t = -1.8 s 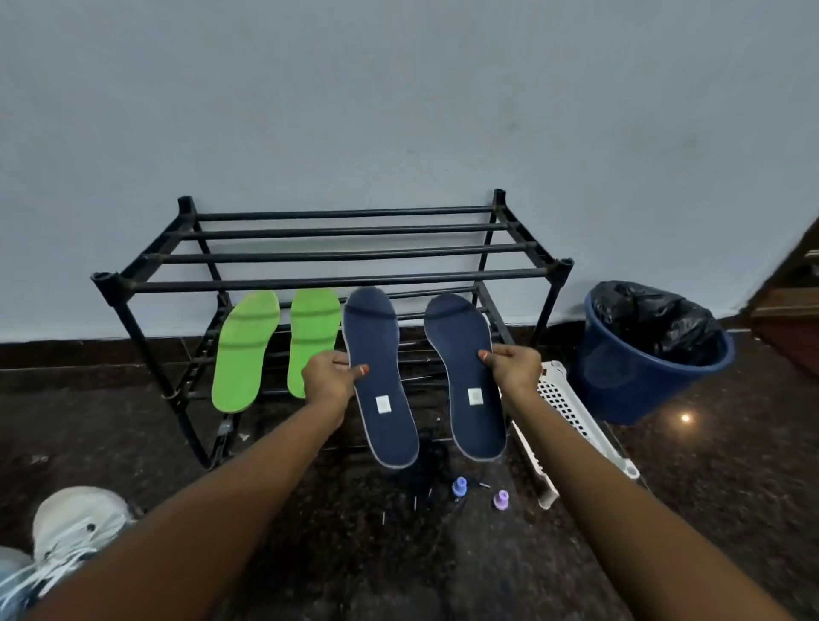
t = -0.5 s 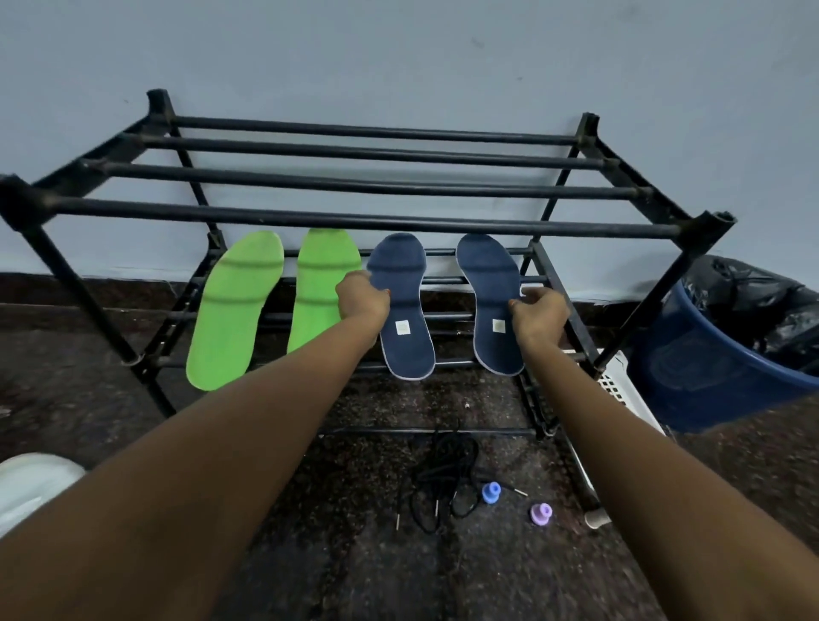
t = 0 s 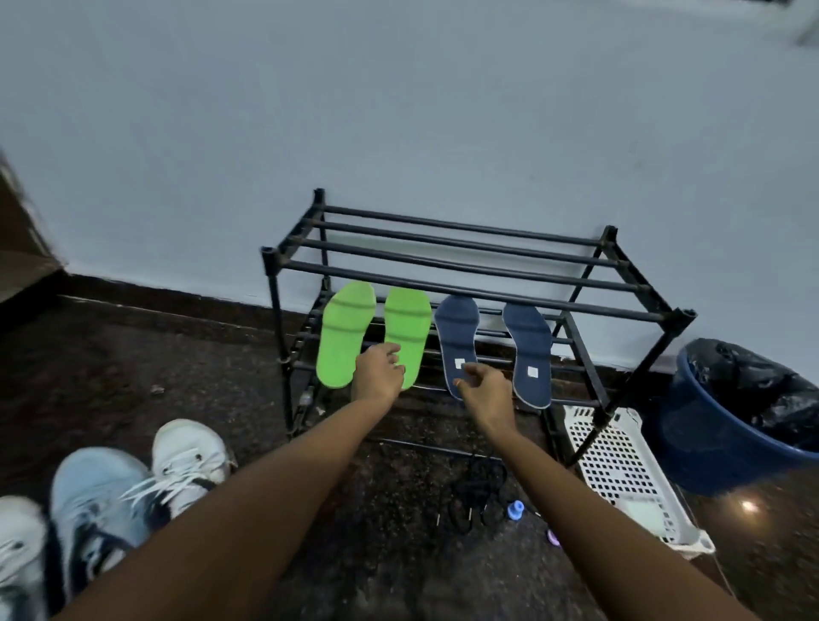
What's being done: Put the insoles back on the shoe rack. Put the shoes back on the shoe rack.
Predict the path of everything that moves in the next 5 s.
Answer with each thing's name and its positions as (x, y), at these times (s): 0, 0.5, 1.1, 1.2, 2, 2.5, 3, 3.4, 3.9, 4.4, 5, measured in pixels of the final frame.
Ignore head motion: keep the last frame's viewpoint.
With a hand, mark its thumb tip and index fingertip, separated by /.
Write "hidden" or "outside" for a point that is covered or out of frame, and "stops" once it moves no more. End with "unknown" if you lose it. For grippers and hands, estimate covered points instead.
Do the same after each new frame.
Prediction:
light blue running shoe: hidden outside outside outside outside outside outside outside (321, 184) (343, 206) (343, 215)
light blue running shoe: (100, 519) (100, 519) (100, 519) (100, 519) (117, 531) (61, 493) (81, 354) (242, 213) (445, 213) (441, 227) (420, 231)
left hand: (400, 367)/(394, 348) (171, 423)/(177, 378) outside outside outside outside outside outside (336, 232)/(333, 214) (352, 221)/(348, 218) (351, 218)/(351, 206)
right hand: (457, 379)/(466, 364) (282, 431)/(304, 373) outside/(38, 574) outside/(32, 594) (117, 594)/(97, 571) (51, 582)/(40, 580) (28, 473)/(22, 456) (229, 293)/(226, 256) (465, 249)/(462, 237) (445, 236)/(451, 222) (419, 230)/(425, 208)

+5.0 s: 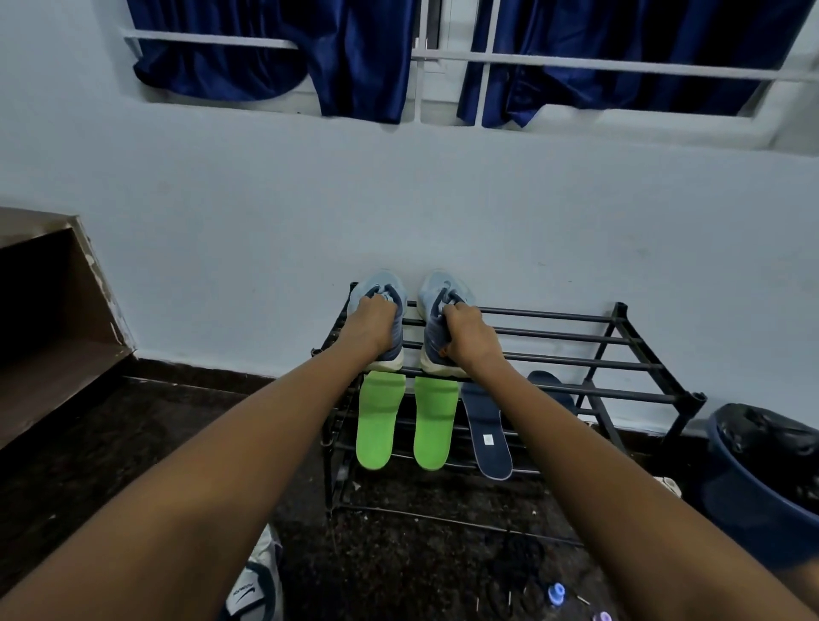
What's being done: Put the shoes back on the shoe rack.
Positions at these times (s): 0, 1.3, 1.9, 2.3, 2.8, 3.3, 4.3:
white and navy Nike sneaker: (256, 579) outside outside outside (91, 558) (85, 424) (525, 312)
white and navy Nike sneaker: hidden (230, 589) (245, 584) (235, 595) (242, 522) (255, 380) (635, 333)
left hand: (387, 325)/(386, 313) outside outside outside outside/(113, 607) (100, 477)/(108, 458) (535, 326)/(549, 331)
right hand: (445, 334)/(449, 312) outside/(212, 608) outside/(242, 620) outside/(243, 607) (256, 565)/(257, 552) (260, 421)/(273, 412) (647, 350)/(654, 359)

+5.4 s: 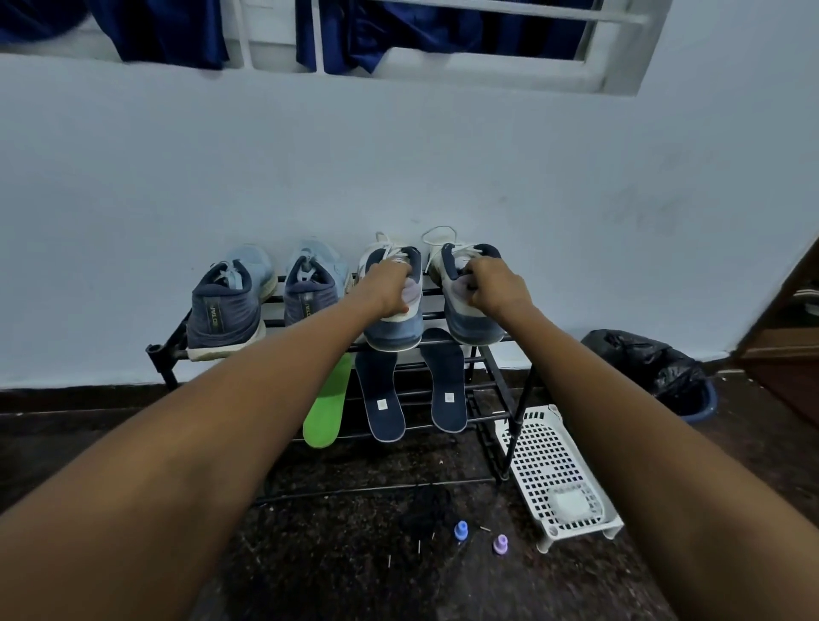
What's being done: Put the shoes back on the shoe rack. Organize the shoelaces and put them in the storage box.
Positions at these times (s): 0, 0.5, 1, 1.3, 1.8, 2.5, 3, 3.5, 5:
black shoelace: (422, 517) (422, 517) (422, 517) (422, 517) (422, 517) (422, 517) (419, 536) (408, 540) (441, 531)
left hand: (403, 302)/(407, 293) (414, 300)/(421, 264) (418, 355)/(439, 301) (443, 404)/(459, 341) (437, 493)/(449, 450) (399, 555)/(406, 534) (380, 552)/(380, 537) (395, 534)/(399, 536) (441, 499)/(449, 501)
right hand: (471, 282)/(471, 280) (477, 315)/(470, 273) (549, 355)/(535, 325) (585, 408)/(569, 376) (529, 513)/(522, 487) (463, 585)/(450, 563) (435, 583)/(427, 570) (408, 552)/(392, 520) (443, 513)/(438, 505)

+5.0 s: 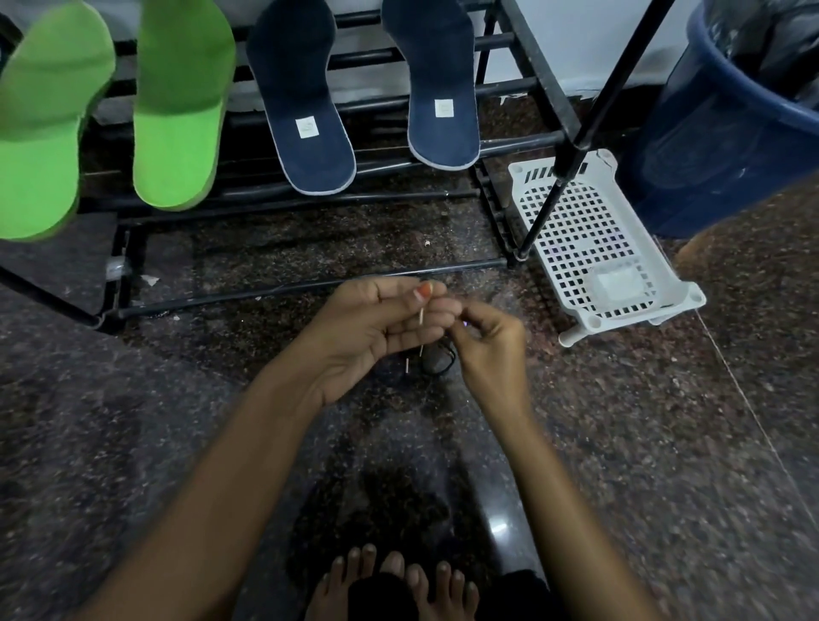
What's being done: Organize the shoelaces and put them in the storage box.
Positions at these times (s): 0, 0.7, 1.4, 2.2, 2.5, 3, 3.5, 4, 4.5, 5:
black shoelace: (430, 335) (417, 340) (417, 334) (414, 334) (416, 332) (414, 331) (397, 310) (415, 333) (426, 336) (399, 305)
left hand: (431, 289)/(447, 290) (415, 307)/(433, 300) (418, 298)/(452, 302) (416, 300)/(438, 298) (423, 315)/(447, 325) (421, 293)/(446, 293) (400, 283)/(416, 269) (420, 321)/(440, 327) (439, 327)/(456, 336) (400, 282)/(419, 266)
right hand: (434, 310)/(424, 299) (421, 324)/(410, 318) (437, 300)/(432, 288) (414, 323)/(406, 319) (440, 296)/(430, 290) (434, 308)/(421, 295) (403, 333)/(396, 326) (445, 306)/(437, 303) (450, 300)/(443, 293) (404, 338)/(393, 327)

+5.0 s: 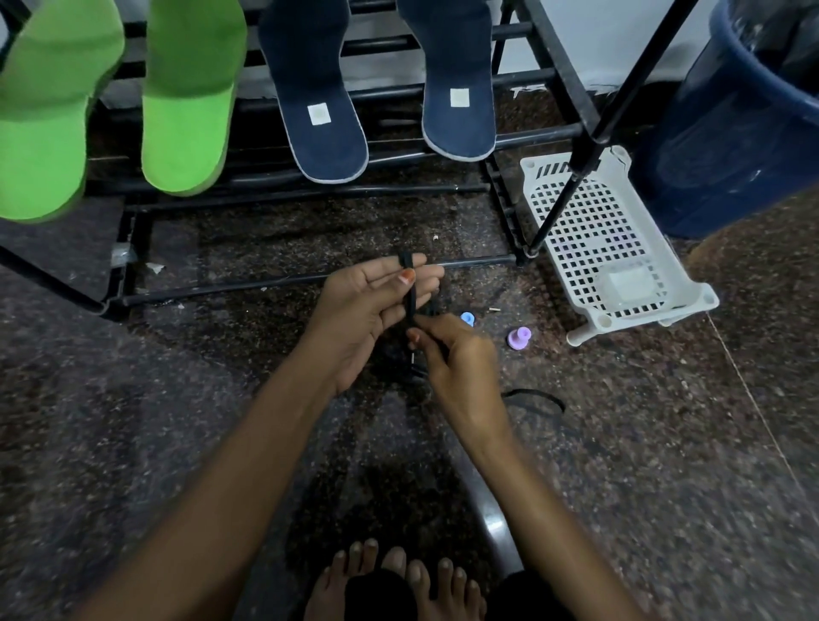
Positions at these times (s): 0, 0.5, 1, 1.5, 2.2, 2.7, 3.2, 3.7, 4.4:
black shoelace: (409, 297) (418, 321) (428, 337) (417, 297) (419, 322) (432, 335) (421, 309) (398, 304) (417, 333)
left hand: (410, 274)/(430, 259) (422, 303)/(436, 303) (443, 318)/(467, 326) (420, 278)/(443, 268) (425, 304)/(440, 308) (444, 313)/(468, 330) (414, 277)/(447, 280) (396, 279)/(418, 273) (424, 311)/(449, 332)
right hand: (413, 331)/(402, 320) (431, 316)/(421, 310) (456, 294)/(454, 284) (418, 333)/(406, 346) (431, 318)/(423, 314) (459, 292)/(452, 285) (432, 320)/(423, 337) (410, 333)/(402, 325) (441, 302)/(434, 296)

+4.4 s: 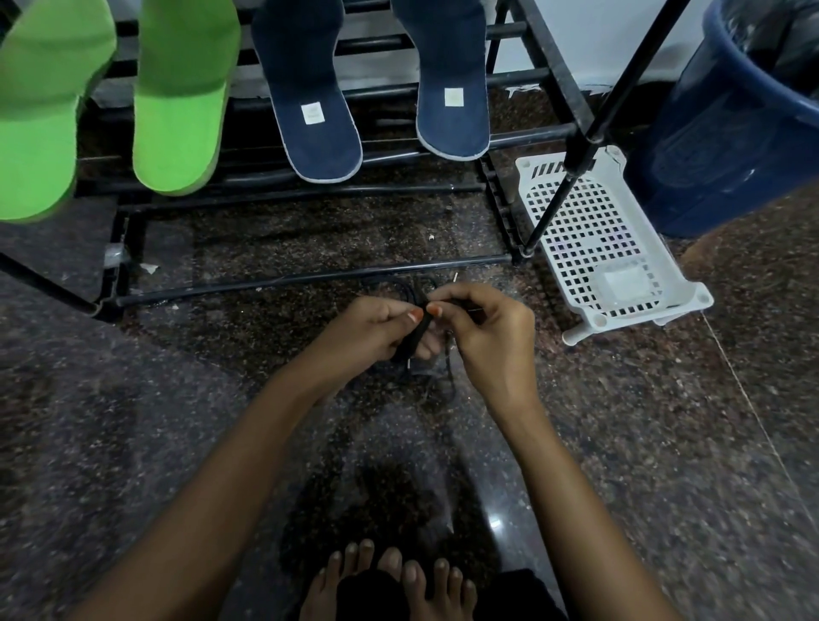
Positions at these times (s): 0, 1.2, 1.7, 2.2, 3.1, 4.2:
black shoelace: (412, 333) (391, 306) (415, 333) (403, 306) (403, 333) (401, 312)
left hand: (419, 311)/(443, 332) (390, 281)/(415, 276) (420, 308)/(447, 333) (396, 267)/(430, 279) (411, 310)/(431, 327) (382, 264)/(384, 293)
right hand: (436, 301)/(428, 296) (406, 334)/(398, 329) (440, 294)/(432, 289) (419, 319)/(407, 302) (421, 317)/(408, 310) (422, 316)/(413, 296)

